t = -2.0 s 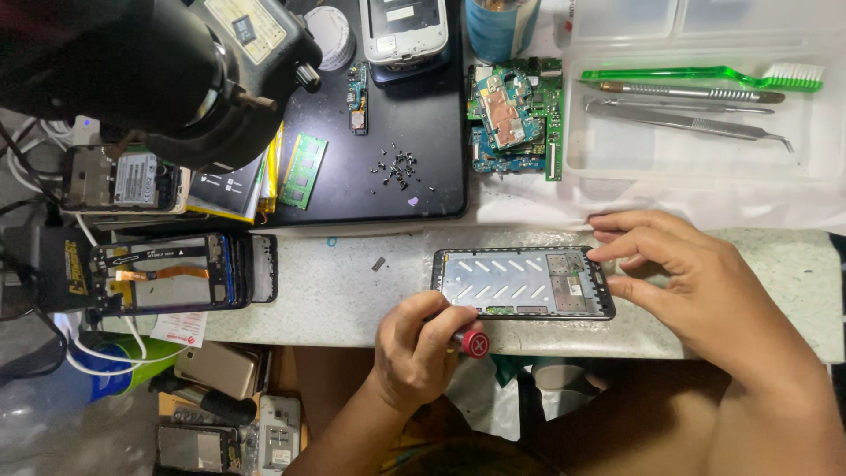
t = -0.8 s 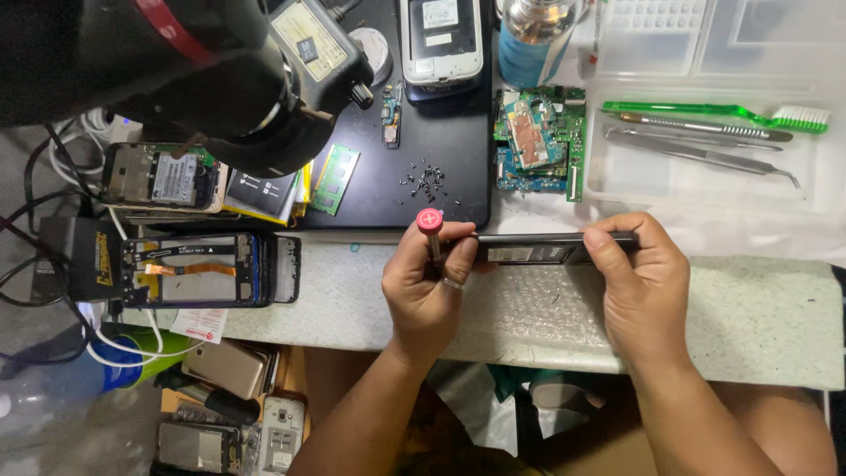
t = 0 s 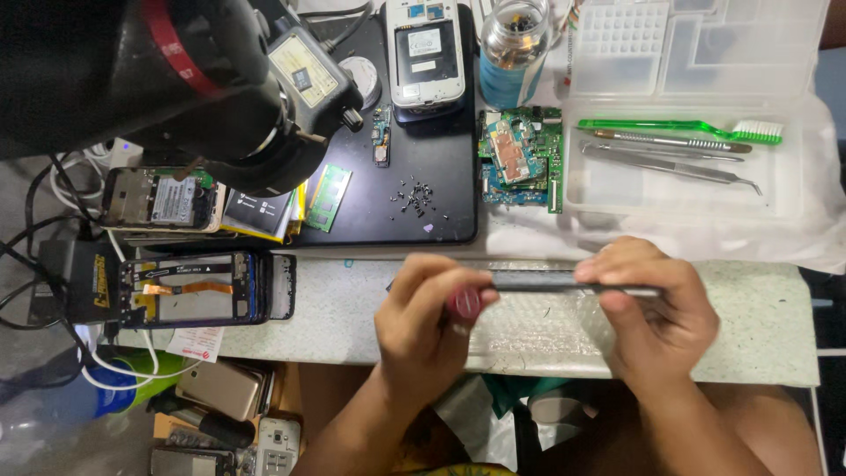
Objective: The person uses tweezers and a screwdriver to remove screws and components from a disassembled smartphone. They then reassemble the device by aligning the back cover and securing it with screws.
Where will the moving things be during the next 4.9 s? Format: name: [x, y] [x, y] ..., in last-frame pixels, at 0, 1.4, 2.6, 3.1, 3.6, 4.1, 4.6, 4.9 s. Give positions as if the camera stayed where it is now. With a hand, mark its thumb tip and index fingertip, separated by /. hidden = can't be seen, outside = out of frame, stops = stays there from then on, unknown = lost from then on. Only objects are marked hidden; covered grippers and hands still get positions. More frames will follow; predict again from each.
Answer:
black myPhone smartphone: [555, 283] [557, 224] [561, 225] [562, 228] [568, 233] [502, 278] stops
red-capped screwdriver: [463, 305] [488, 244] [486, 236] [487, 238] [471, 253] [428, 249] stops
small yellow SIM card: hidden [587, 165] [586, 163] [590, 167] [630, 190] [559, 277] [585, 269] [600, 264]
left hand: [487, 288]/[477, 274] [508, 257]/[528, 249] [515, 254]/[531, 238] [513, 259]/[529, 244] [505, 270]/[510, 239] [448, 256]/[463, 252] stops
right hand: [608, 299]/[620, 283] [554, 257]/[565, 213] [625, 231]/[583, 211] [617, 239]/[586, 216] [619, 252]/[603, 241] [568, 289]/[560, 263] [573, 286]/[569, 281] [606, 263]/[613, 263]

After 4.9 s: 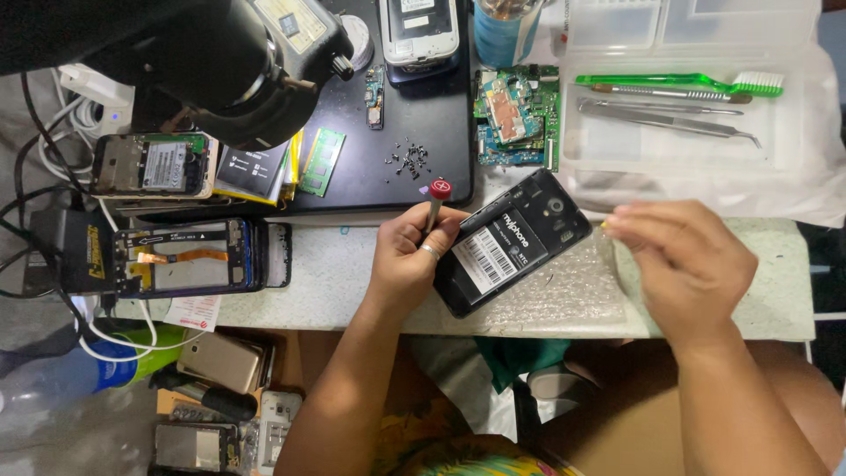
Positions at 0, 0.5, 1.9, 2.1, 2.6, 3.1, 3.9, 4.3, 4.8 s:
black myPhone smartphone: [509, 242] [512, 248] [522, 262] [516, 261] [509, 261] [509, 262] [519, 255] [525, 260] [526, 269]
red-capped screwdriver: [432, 216] [443, 216] [470, 241] [471, 239] [479, 230] [481, 231] [453, 225] [459, 238] [473, 254]
small yellow SIM card: [605, 226] [627, 206] [583, 174] [475, 152] [329, 135] [348, 183] [376, 254] stops
left hand: [455, 224]/[468, 220] [460, 230]/[470, 225] [482, 249]/[474, 253] [482, 251]/[475, 245] [487, 245]/[470, 244] [487, 245]/[468, 248] [467, 234]/[475, 236] [477, 245]/[476, 242] [489, 258]/[485, 254]
right hand: [611, 224]/[618, 223] [646, 206]/[649, 199] [592, 180]/[594, 160] [487, 158]/[480, 145] [343, 141]/[331, 132] [347, 196]/[336, 195] [608, 210]/[610, 190] [575, 227]/[562, 199] [580, 212]/[577, 228]

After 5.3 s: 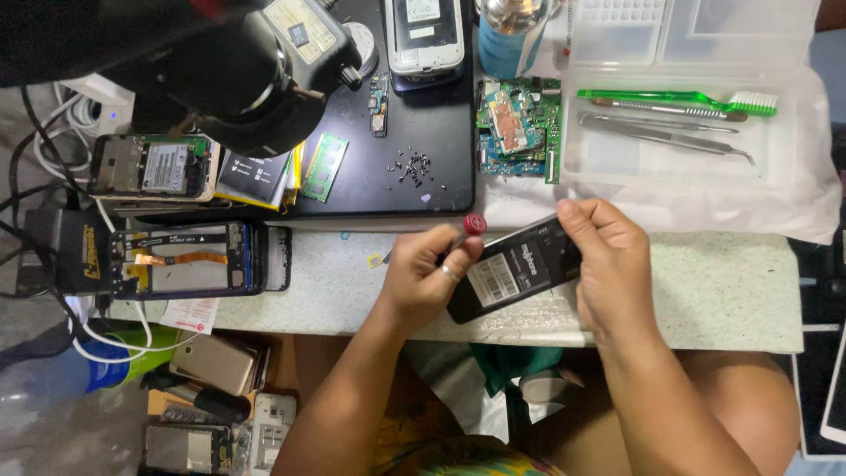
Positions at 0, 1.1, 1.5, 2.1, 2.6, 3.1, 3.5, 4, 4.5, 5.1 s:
black myPhone smartphone: [518, 268] [559, 215] [566, 220] [566, 219] [519, 253] [528, 252] [537, 244] [543, 246] [531, 239] [524, 243]
red-capped screwdriver: [459, 241] [447, 233] [448, 233] [447, 230] [367, 242] [653, 153] stops
metal scalpel with ribbed handle: [668, 110] [668, 110] [668, 110] [668, 110] [668, 110] [668, 110] [630, 126] [570, 152] [484, 189] [422, 346]
left hand: [475, 245]/[468, 254] [477, 245]/[478, 232] [479, 252]/[475, 225] [481, 254]/[473, 229] [400, 247]/[421, 210] [637, 148]/[643, 136] [685, 96]/[681, 98] [700, 75]/[704, 74] [515, 227]/[516, 171] [460, 329]/[461, 322]
right hand: [568, 207]/[560, 219] [644, 200]/[629, 195] [653, 204]/[643, 197] [653, 200]/[647, 200] [565, 227]/[581, 216] [561, 223]/[574, 220] [564, 221]/[578, 218] [567, 221]/[580, 218] [571, 210]/[580, 207] [548, 229]/[571, 195]

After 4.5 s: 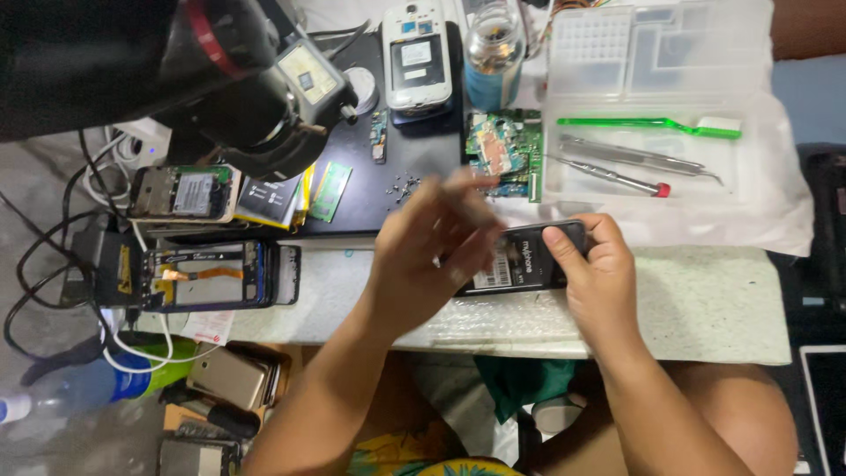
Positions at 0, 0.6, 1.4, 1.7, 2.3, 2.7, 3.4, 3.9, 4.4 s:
black myPhone smartphone: [516, 259] [508, 263] [509, 261] [507, 261] [514, 262] [525, 277] [526, 265] [511, 260] [510, 263]
metal scalpel with ribbed handle: [463, 212] [409, 359] [424, 313] [425, 310] [434, 313] [722, 168] [647, 140] stops
thin metal pry tool: [632, 152] [632, 152] [632, 152] [632, 152] [632, 152] hidden hidden [386, 243] [425, 309]
left hand: [485, 242]/[482, 194] [447, 340]/[446, 333] [452, 280]/[448, 281] [453, 271]/[453, 265] [469, 280]/[471, 266] [641, 152]/[634, 146] [657, 123]/[655, 123] [429, 237]/[422, 226] [454, 272]/[447, 267]
right hand: [550, 232]/[560, 229] [530, 249]/[549, 218] [542, 235]/[550, 223] [551, 228]/[552, 224] [555, 228]/[556, 226] [554, 230]/[553, 217] [556, 230]/[554, 226] [551, 228]/[552, 225] [542, 237]/[552, 225]

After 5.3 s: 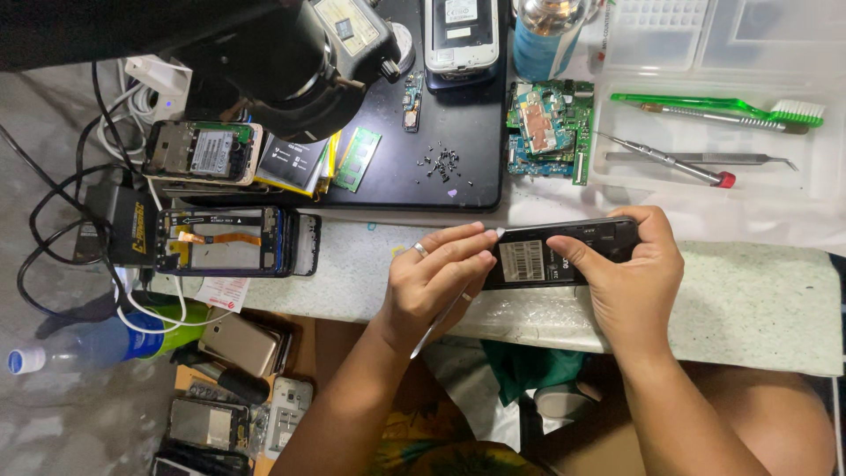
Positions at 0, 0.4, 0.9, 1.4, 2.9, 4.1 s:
black myPhone smartphone: [555, 255] [556, 254] [560, 253] [562, 252] [562, 243] [582, 245]
thin metal pry tool: [451, 301] [461, 306] [455, 248] [476, 301] [452, 291] [459, 240]
left hand: [487, 264]/[485, 258] [491, 268]/[493, 258] [501, 241]/[487, 235] [509, 252]/[496, 259] [481, 246]/[480, 245] [505, 223]/[496, 214]
right hand: [557, 237]/[603, 223] [556, 238]/[603, 227] [560, 236]/[613, 226] [561, 234]/[605, 224] [565, 223]/[613, 217] [623, 220]/[628, 204]

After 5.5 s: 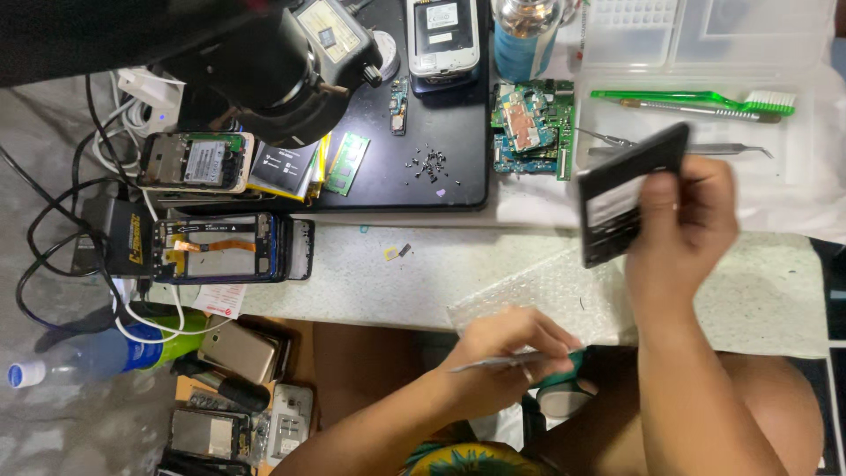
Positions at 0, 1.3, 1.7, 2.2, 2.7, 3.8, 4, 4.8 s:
black myPhone smartphone: [632, 196] [568, 254] [570, 254] [565, 258] [564, 256] [565, 259] [565, 259] [593, 223]
thin metal pry tool: [509, 360] [452, 253] [477, 279] [482, 284] [451, 210] [445, 200] [445, 197] [552, 206]
left hand: [563, 359]/[548, 348] [504, 229]/[493, 223] [512, 240]/[514, 232] [511, 237]/[512, 235] [511, 210]/[498, 211] [498, 205]/[481, 206] [503, 204]/[488, 204] [543, 238]/[544, 229]
right hand: [654, 174]/[656, 183] [572, 216]/[579, 229] [570, 217]/[583, 231] [562, 223]/[583, 235] [567, 220]/[582, 233] [570, 225]/[580, 235] [570, 225]/[577, 235] [617, 199]/[620, 207]

